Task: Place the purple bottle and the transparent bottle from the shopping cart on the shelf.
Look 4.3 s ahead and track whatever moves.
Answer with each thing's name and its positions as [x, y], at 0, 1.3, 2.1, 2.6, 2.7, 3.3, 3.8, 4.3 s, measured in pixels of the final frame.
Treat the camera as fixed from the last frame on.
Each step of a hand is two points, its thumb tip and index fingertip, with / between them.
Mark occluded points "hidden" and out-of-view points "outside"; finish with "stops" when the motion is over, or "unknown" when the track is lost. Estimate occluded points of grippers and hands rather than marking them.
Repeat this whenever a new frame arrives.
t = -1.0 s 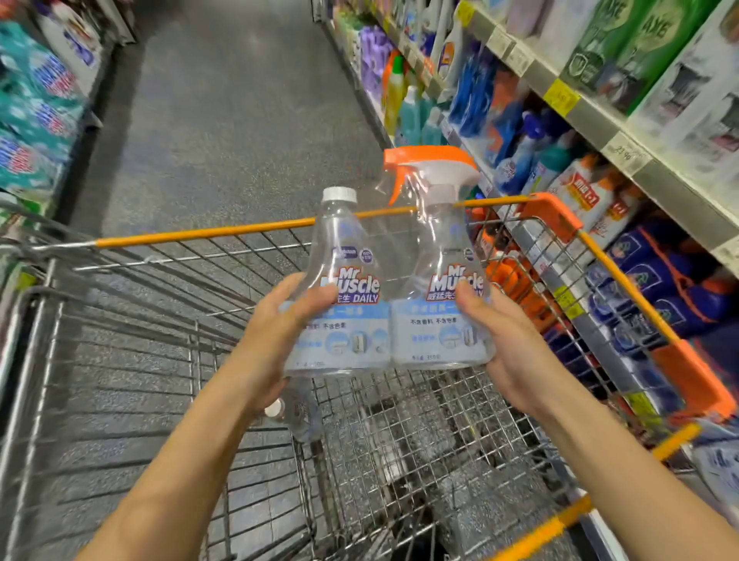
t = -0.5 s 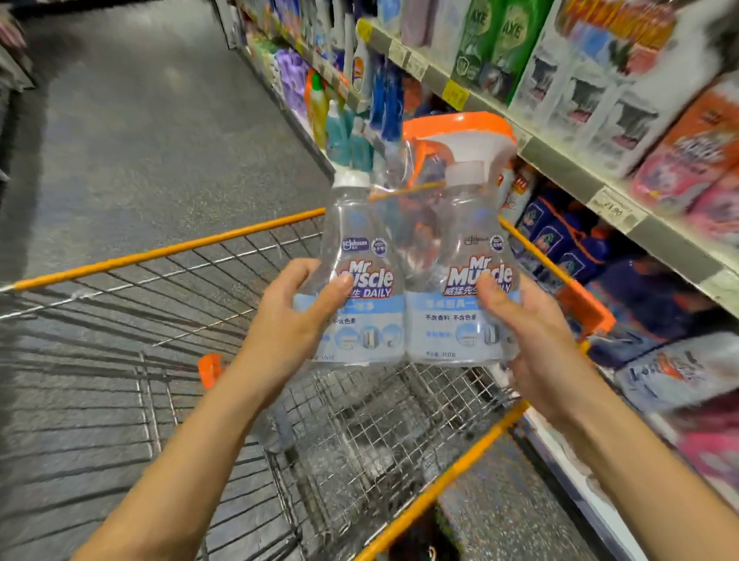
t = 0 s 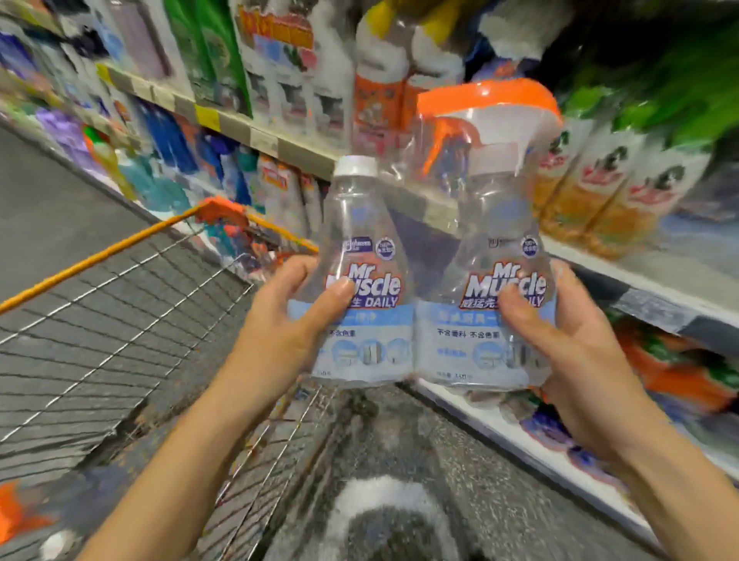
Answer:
clear Mr Muscle twin pack with orange sprayer: [425, 278] outside outside outside outside outside hidden hidden
left hand: [347, 284]/[347, 283] [721, 245]/[723, 250] [677, 238]/[680, 206] [678, 226]/[681, 213] [675, 242]/[672, 228] outside [404, 286]/[368, 243] outside
right hand: [506, 294]/[493, 256] outside outside outside outside outside [419, 299]/[428, 241] outside

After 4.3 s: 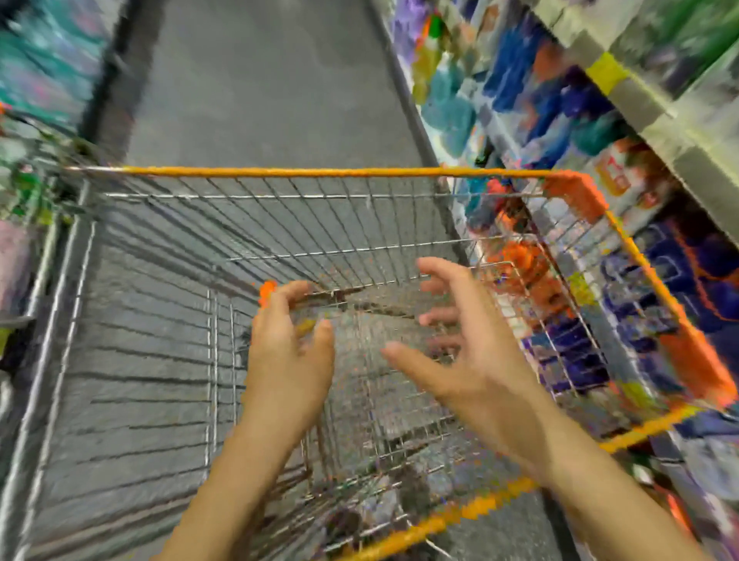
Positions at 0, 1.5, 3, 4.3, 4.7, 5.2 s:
clear Mr Muscle twin pack with orange sprayer: [261, 330] [341, 375] [365, 319] outside outside outside
left hand: [327, 315]/[314, 284] [348, 330]/[332, 346] [316, 294]/[320, 276] outside unknown
right hand: [377, 350]/[409, 264] [344, 381]/[347, 347] [409, 266]/[394, 271] unknown

